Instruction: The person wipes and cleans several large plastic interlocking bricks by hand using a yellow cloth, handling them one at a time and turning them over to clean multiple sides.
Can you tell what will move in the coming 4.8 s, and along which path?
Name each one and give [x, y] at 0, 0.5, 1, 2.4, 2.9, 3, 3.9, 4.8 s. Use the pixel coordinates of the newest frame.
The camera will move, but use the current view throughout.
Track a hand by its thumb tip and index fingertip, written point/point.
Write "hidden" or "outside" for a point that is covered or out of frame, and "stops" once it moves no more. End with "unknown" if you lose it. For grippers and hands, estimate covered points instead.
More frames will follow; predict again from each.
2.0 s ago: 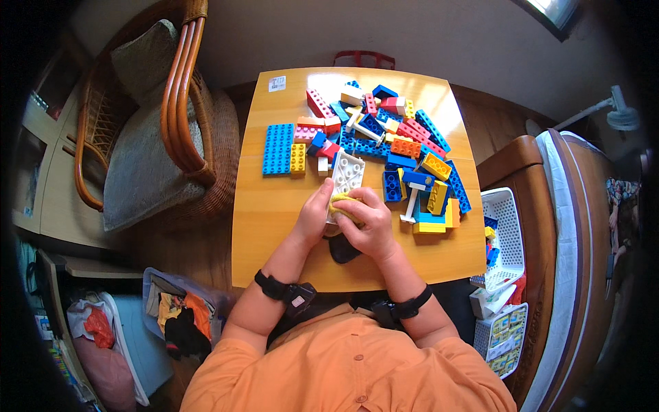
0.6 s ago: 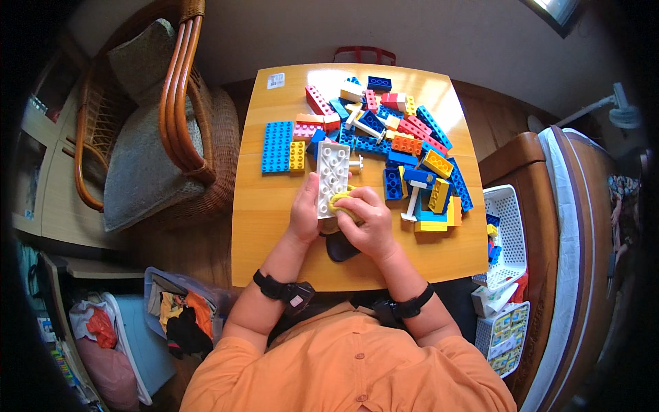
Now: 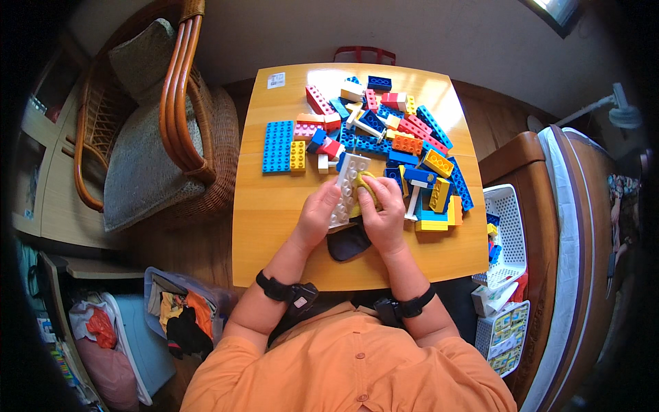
white brick plate with blue and white bricks attached: [347, 191] [341, 186] [343, 194] [348, 204] [347, 207] [346, 210] [316, 172] [313, 179]
yellow and dark gray cloth: [355, 211] [348, 217] [365, 208] [364, 212] [366, 218] [367, 219] [336, 221] [342, 217]
left hand: [334, 186]/[350, 179] [324, 181]/[344, 174] [327, 178]/[339, 176] [363, 221]/[348, 174] [353, 223]/[359, 183] [349, 225]/[362, 186] [296, 169]/[317, 160] [326, 179]/[322, 153]
right hand: [364, 190]/[367, 179] [353, 199]/[354, 188] [379, 185]/[379, 178] [370, 195]/[373, 185] [381, 191]/[379, 184] [379, 191]/[377, 184] [344, 211]/[346, 200] [344, 201]/[353, 190]

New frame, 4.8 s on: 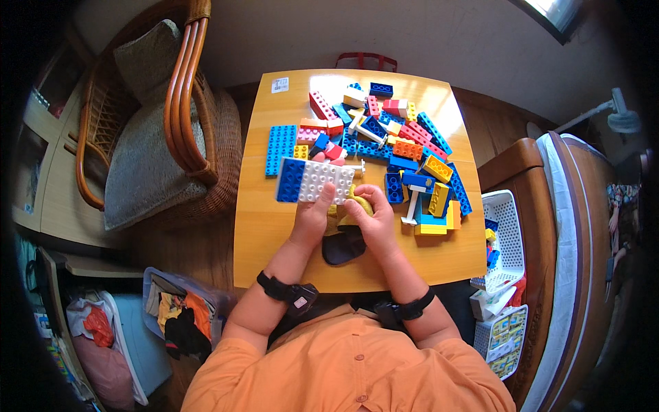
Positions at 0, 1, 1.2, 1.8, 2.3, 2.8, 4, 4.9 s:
white brick plate with blue and white bricks attached: [315, 182] [339, 219] [357, 218] [325, 186] [323, 188] [349, 206] [345, 201] [341, 199]
yellow and dark gray cloth: [343, 220] [373, 208] [377, 193] [346, 223] [354, 215] [366, 208] [350, 208] [349, 211]
left hand: [328, 183]/[324, 157] [323, 183]/[359, 191] [352, 201]/[366, 195] [314, 177]/[326, 168] [296, 176]/[333, 169] [334, 190]/[357, 186] [330, 187]/[352, 185] [323, 184]/[348, 182]
right hand: [345, 204]/[354, 194] [371, 195]/[375, 185] [376, 189]/[378, 182] [349, 210]/[350, 198] [365, 197]/[367, 190] [365, 195]/[370, 182] [352, 206]/[356, 194] [351, 208]/[353, 200]

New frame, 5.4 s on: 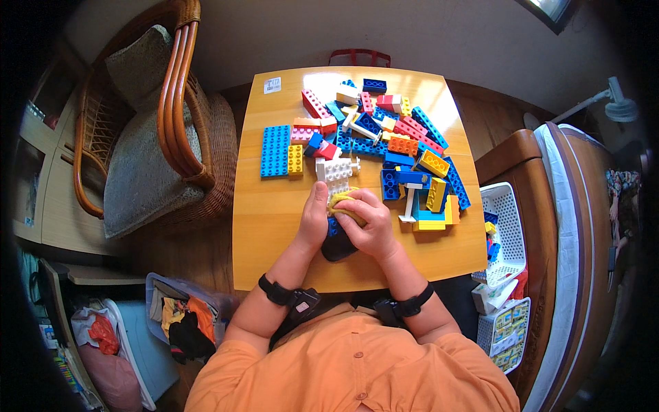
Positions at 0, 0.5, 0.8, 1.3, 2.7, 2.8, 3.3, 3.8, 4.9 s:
white brick plate with blue and white bricks attached: [336, 196] [318, 182] [317, 186] [330, 191] [308, 171] [308, 170] [349, 193] [339, 202] [337, 200]
yellow and dark gray cloth: [341, 213] [333, 216] [340, 218] [352, 221] [335, 220] [334, 220] [362, 218] [367, 209] [357, 206]
left hand: [316, 181]/[343, 180] [291, 178]/[322, 166] [288, 178]/[321, 167] [323, 178]/[332, 169] [305, 175]/[305, 162] [304, 176]/[306, 162] [300, 201]/[348, 167] [333, 185]/[349, 174] [327, 182]/[342, 171]
right hand: [341, 215]/[340, 206] [338, 220]/[337, 211] [346, 212]/[346, 205] [353, 204]/[355, 194] [346, 202]/[353, 194] [342, 206]/[349, 197] [377, 184]/[381, 181] [376, 187]/[382, 179] [361, 193]/[364, 181]

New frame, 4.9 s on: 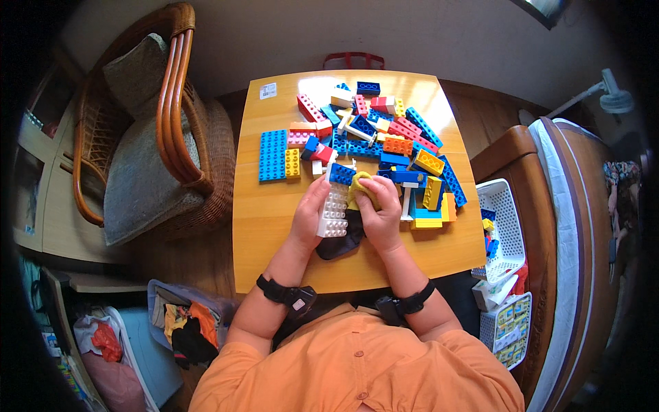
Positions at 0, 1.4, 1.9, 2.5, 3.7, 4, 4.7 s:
yellow and dark gray cloth: [355, 207] [361, 212] [357, 213] [344, 208] [342, 217] [345, 219] [345, 211]
left hand: [325, 184]/[340, 172] [324, 184]/[344, 178] [334, 188]/[347, 177] [321, 182]/[340, 181] [305, 184]/[331, 181] [311, 188]/[336, 185] [305, 182]/[335, 178]
right hand: [358, 194]/[362, 182] [369, 189]/[371, 179] [359, 195]/[362, 184] [344, 205]/[344, 194] [343, 207]/[344, 198] [346, 208]/[347, 200] [354, 205]/[350, 195]

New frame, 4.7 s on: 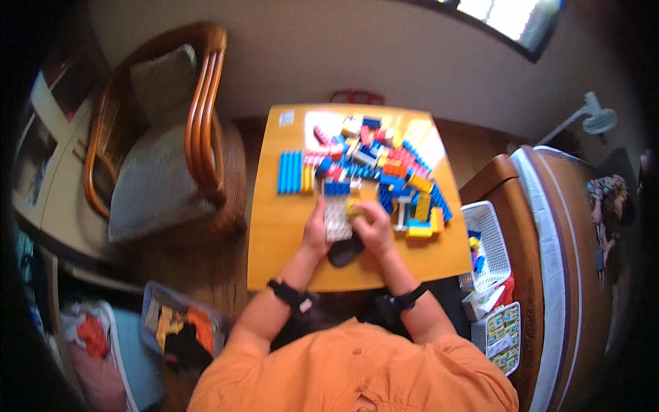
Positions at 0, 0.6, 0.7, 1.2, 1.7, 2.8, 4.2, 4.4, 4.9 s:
white brick plate with blue and white bricks attached: [337, 211] [343, 207] [339, 205] [338, 206] [334, 204] [321, 197] [350, 219] [333, 203] [330, 195]
yellow and dark gray cloth: [351, 222] [353, 226] [353, 226] [353, 227] [347, 225] [342, 224] [370, 222] [351, 230] [350, 229]
left hand: [318, 198]/[343, 196] [324, 194]/[349, 192] [320, 193]/[346, 190] [317, 193]/[342, 190] [314, 192]/[340, 189] [313, 191]/[335, 185] [351, 222]/[363, 209] [335, 207]/[341, 194] [323, 194]/[333, 184]
right hand: [358, 218]/[356, 210] [355, 220]/[354, 213] [358, 216]/[358, 210] [356, 220]/[356, 213] [347, 226]/[346, 217] [344, 229]/[341, 220] [373, 209]/[374, 201] [357, 219]/[357, 212] [363, 212]/[364, 204]

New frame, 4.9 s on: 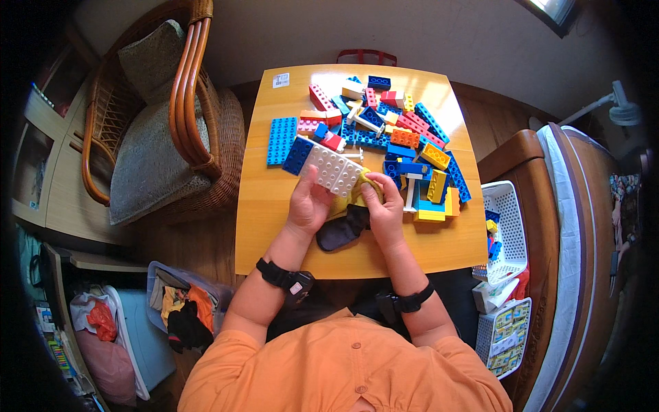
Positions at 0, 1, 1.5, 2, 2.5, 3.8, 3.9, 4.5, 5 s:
white brick plate with blue and white bricks attached: [322, 167] [349, 187] [333, 181] [318, 170] [344, 189] [342, 183] [342, 183] [341, 182] [323, 174]
yellow and dark gray cloth: [347, 207] [367, 205] [351, 210] [341, 210] [345, 202] [345, 200] [346, 199] [344, 202] [343, 212]
left hand: [312, 166]/[327, 153] [301, 161]/[353, 167] [321, 168]/[334, 159] [292, 160]/[325, 148] [324, 172]/[352, 171] [320, 171]/[346, 169] [321, 171]/[347, 170] [320, 172]/[347, 170] [296, 165]/[331, 157]
right hand: [363, 187]/[365, 177] [387, 180]/[393, 171] [355, 194]/[355, 181] [344, 203]/[347, 191] [350, 198]/[354, 186] [343, 204]/[343, 195] [346, 202]/[347, 194] [344, 207]/[344, 200] [355, 196]/[356, 188]

